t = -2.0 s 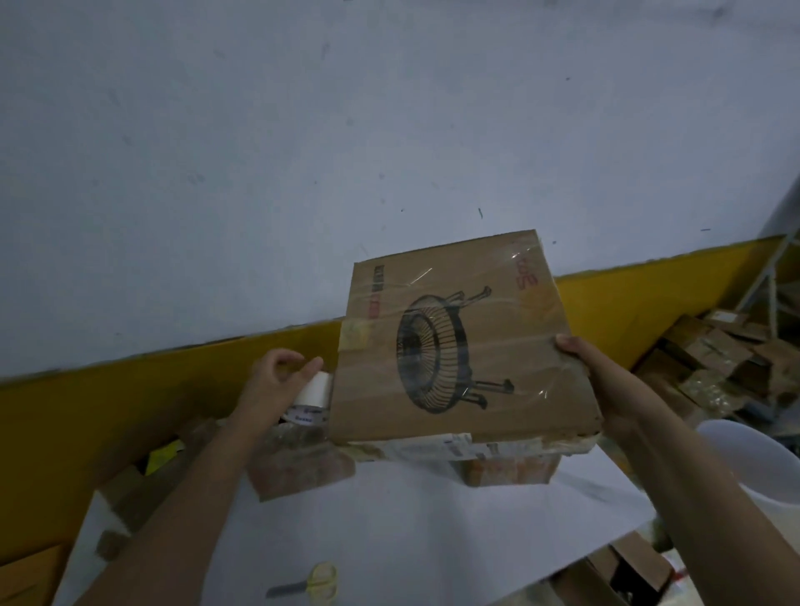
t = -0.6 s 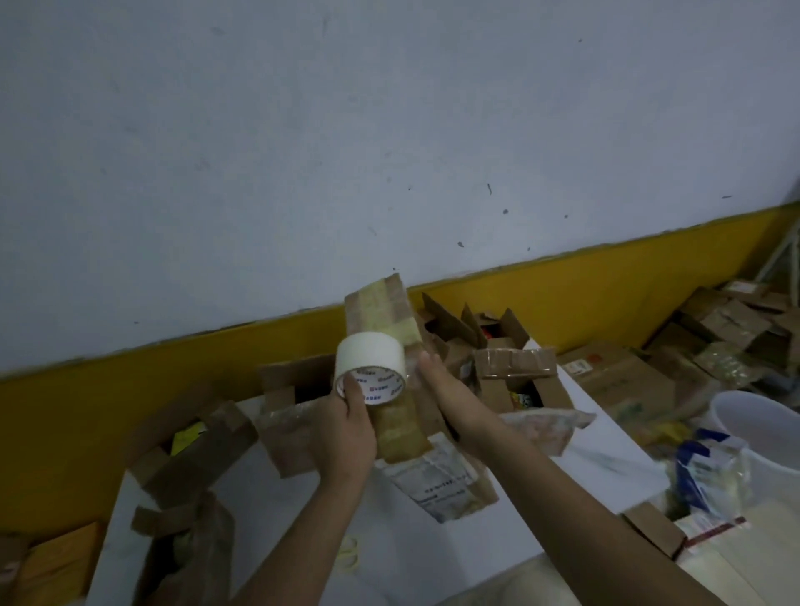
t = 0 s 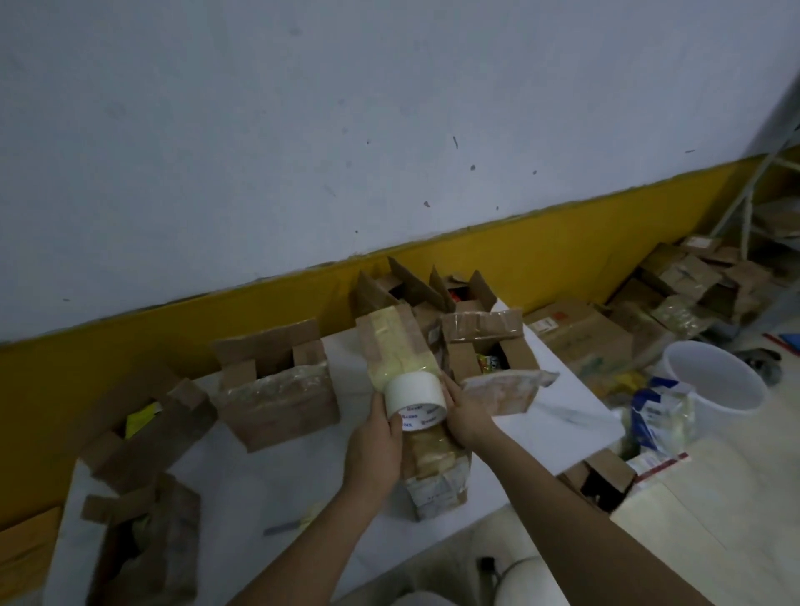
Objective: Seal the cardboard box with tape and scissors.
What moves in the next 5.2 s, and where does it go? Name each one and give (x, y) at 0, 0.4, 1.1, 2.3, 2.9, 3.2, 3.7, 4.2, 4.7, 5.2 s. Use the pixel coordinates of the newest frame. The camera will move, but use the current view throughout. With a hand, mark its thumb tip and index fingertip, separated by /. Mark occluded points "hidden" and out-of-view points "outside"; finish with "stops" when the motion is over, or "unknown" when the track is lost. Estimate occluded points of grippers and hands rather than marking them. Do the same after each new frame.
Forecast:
large cardboard box with printed stove drawing: (412, 394) (427, 404) (427, 398) (401, 279) (365, 320) (381, 363) (401, 386) (396, 383) stops
roll of clear tape: (415, 400) (368, 447) (395, 439) (212, 305) (326, 330) (364, 364) (412, 384) (364, 420) (350, 430) (350, 430)
left hand: (397, 406)/(387, 388) (350, 448)/(338, 416) (372, 444)/(357, 401) (255, 307)/(290, 300) (302, 330)/(316, 345) (339, 366)/(356, 390) (395, 390)/(379, 382) (360, 443)/(342, 415) (279, 469)/(278, 441) (251, 574)/(252, 550)
right hand: (440, 383)/(438, 369) (457, 379)/(455, 380) (404, 408)/(477, 362) (515, 280)/(478, 296) (389, 320)/(359, 349) (404, 348)/(389, 358) (437, 386)/(427, 386) (433, 358)/(433, 379) (274, 477)/(261, 449) (315, 524)/(301, 509)

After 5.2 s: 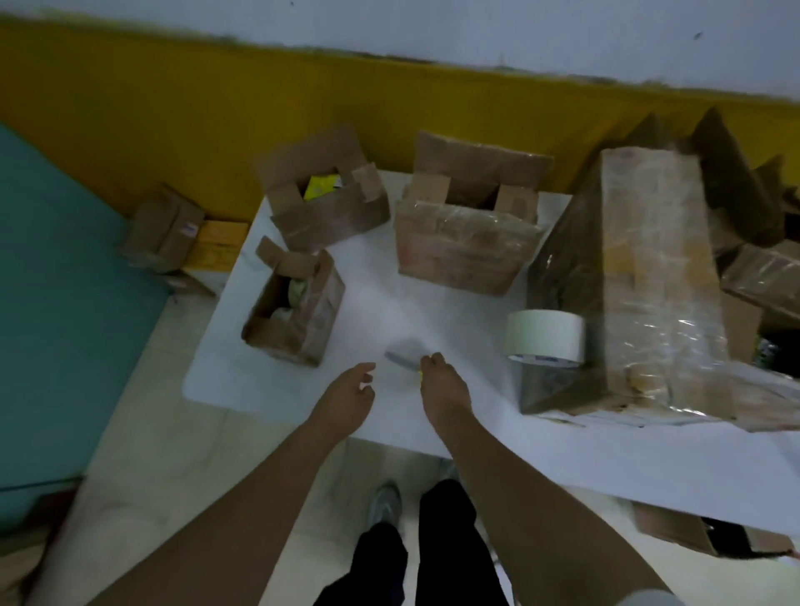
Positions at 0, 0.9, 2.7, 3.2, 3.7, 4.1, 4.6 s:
roll of clear tape: (545, 339) (545, 339) (551, 356) (533, 350) (529, 351) (474, 350) (409, 390)
yellow-handled scissors: (419, 367) (581, 228) hidden (584, 445) (572, 389) (541, 405) (499, 378)
left hand: (366, 388)/(373, 367) (483, 295)/(492, 288) (577, 342)/(584, 340) (565, 327)/(578, 329) (561, 327)/(568, 319) (519, 340)/(518, 340) (418, 367)/(428, 365)
right hand: (434, 381)/(426, 359) (585, 252)/(591, 247) unknown

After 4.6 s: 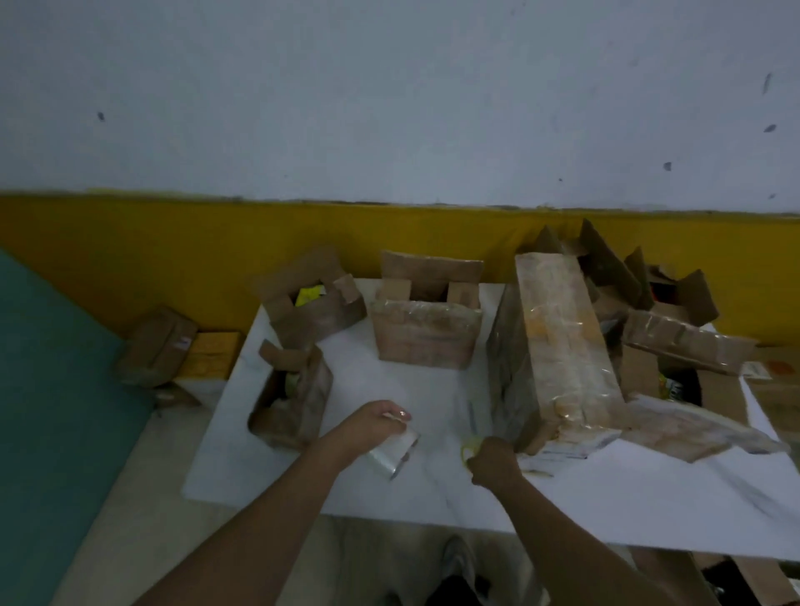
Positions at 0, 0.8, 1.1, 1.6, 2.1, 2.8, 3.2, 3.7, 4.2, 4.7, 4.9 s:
large cardboard box with printed stove drawing: (554, 356) (554, 356) (554, 356) (554, 356) (554, 356) (554, 356) (554, 356) (537, 361) (528, 352) (500, 343) (500, 343)
roll of clear tape: (392, 450) (351, 514) (350, 518) (348, 530) (349, 534) stops
yellow-handled scissors: (471, 440) (462, 461) stops
left hand: (398, 430)/(406, 426) (350, 482)/(358, 473) (346, 484)/(330, 467) (345, 503)/(305, 487) (358, 505)/(326, 468) (383, 437)/(387, 421) (499, 350)/(488, 377) (564, 368)/(555, 384) (559, 354)/(537, 345) (561, 340)/(474, 300) (549, 343)/(489, 291)
right hand: (476, 461)/(481, 459) (348, 467)/(368, 475) (342, 469)/(365, 478) (364, 454)/(379, 459) (361, 449)/(381, 431) (390, 417)/(407, 402) (536, 336)/(537, 323) (578, 369)/(594, 361) (571, 358)/(569, 354) (554, 359)/(536, 351) (549, 375)/(534, 362)

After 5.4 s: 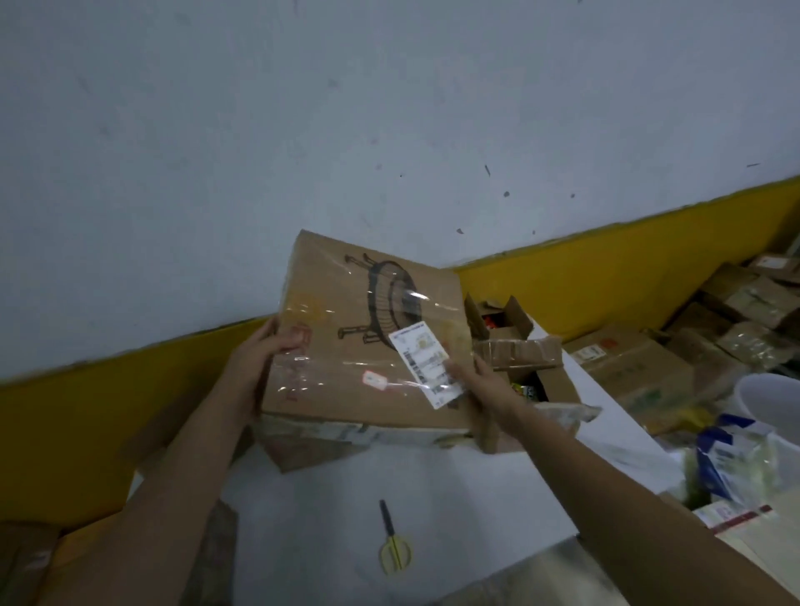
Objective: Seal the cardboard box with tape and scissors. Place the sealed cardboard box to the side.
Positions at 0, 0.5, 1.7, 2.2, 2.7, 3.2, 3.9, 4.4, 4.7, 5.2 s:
large cardboard box with printed stove drawing: (372, 344) (394, 460) outside (83, 532) (176, 447) (198, 435) stops
small cardboard box holding two rolls: (212, 556) (212, 556) (212, 556) (212, 556) (212, 556) (258, 493) (310, 530) (305, 522) stops
left hand: (305, 341)/(305, 322) (292, 490)/(304, 477) outside outside (118, 499)/(111, 480) (223, 478)/(226, 485) (316, 551)/(321, 561) outside outside (269, 598)/outside
right hand: (442, 360)/(448, 357) (468, 457)/(456, 470) (42, 559)/(80, 525) (112, 583)/(143, 504) (213, 479)/(215, 444) (273, 451)/(291, 441) (321, 495)/(328, 504) outside outside (275, 586)/(268, 588)

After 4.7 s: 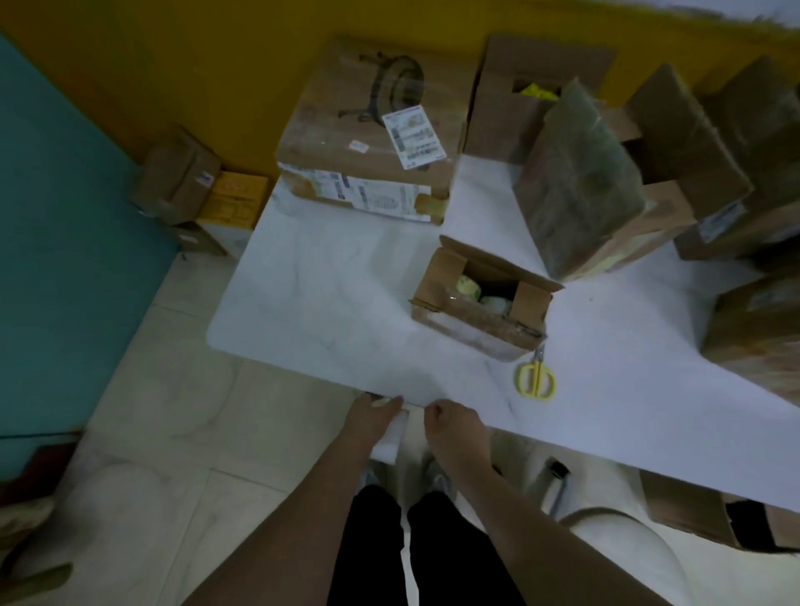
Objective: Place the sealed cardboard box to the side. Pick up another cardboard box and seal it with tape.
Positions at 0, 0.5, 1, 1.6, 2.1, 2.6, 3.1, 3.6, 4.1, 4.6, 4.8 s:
roll of clear tape: (389, 436) (409, 400) (429, 376) (430, 383) (420, 387) (419, 380) (430, 362) (441, 346) (482, 341) stops
small cardboard box holding two rolls: (482, 300) (482, 300) (482, 300) (482, 300) (482, 300) (482, 300) (482, 300) (490, 292) (521, 280) stops
left hand: (405, 398)/(392, 396) (421, 346)/(419, 362) (439, 320)/(434, 319) (436, 335)/(438, 317) (435, 342)/(438, 320) (427, 343)/(434, 328) (441, 324)/(444, 323) (461, 311)/(458, 309) (498, 305)/(493, 301) (505, 316)/(495, 304) (502, 314)/(495, 303)
right hand: (435, 405)/(433, 422) (429, 339)/(420, 335) (454, 283)/(448, 291) (462, 274)/(454, 270) (466, 269)/(454, 277) (447, 306)/(440, 313) (435, 302)/(443, 294) (454, 267)/(461, 288) (529, 381)/(549, 394) (531, 362)/(543, 376) (549, 383)/(546, 389)

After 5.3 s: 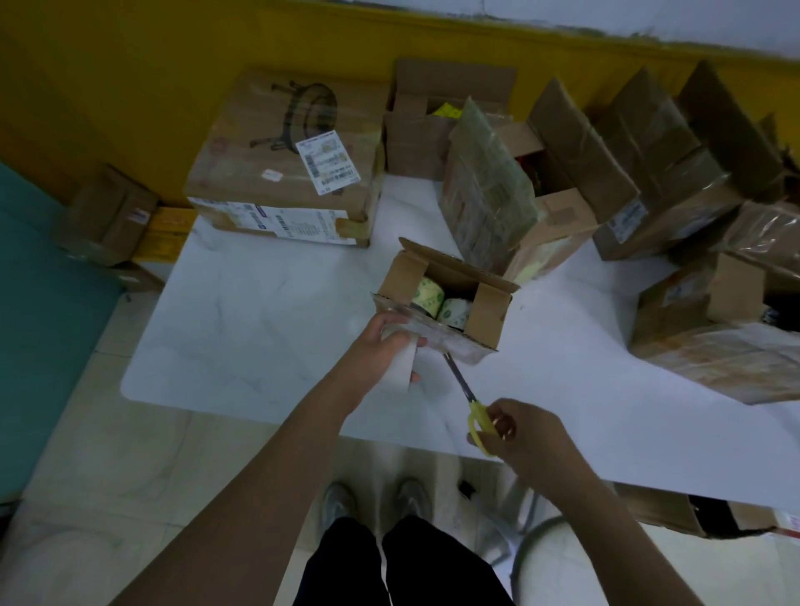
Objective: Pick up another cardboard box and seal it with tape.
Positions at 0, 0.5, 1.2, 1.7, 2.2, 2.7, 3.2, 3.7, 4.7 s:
roll of clear tape: (400, 360) (389, 364) (360, 397) (300, 435) (290, 440) hidden hidden hidden (319, 436)
yellow-handled scissors: (474, 406) (422, 348) (426, 378) (437, 384) stops
small cardboard box holding two rolls: (444, 302) (444, 302) (444, 302) (444, 302) (444, 302) (444, 302) (441, 305) (432, 302) (432, 276)
left hand: (409, 336)/(410, 325) (400, 338)/(407, 327) (373, 375)/(377, 370) (321, 405)/(298, 374) (316, 415)/(264, 398) (335, 303)/(341, 318) (398, 324)/(405, 316) (391, 331)/(395, 325) (397, 270)/(383, 279)
right hand: (464, 435)/(487, 434) (415, 352)/(447, 365) (424, 372)/(429, 368) (324, 378)/(340, 392) (325, 383)/(348, 371) (405, 290)/(402, 285) (417, 286)/(408, 293) (379, 278)/(396, 289) (400, 295)/(399, 298)

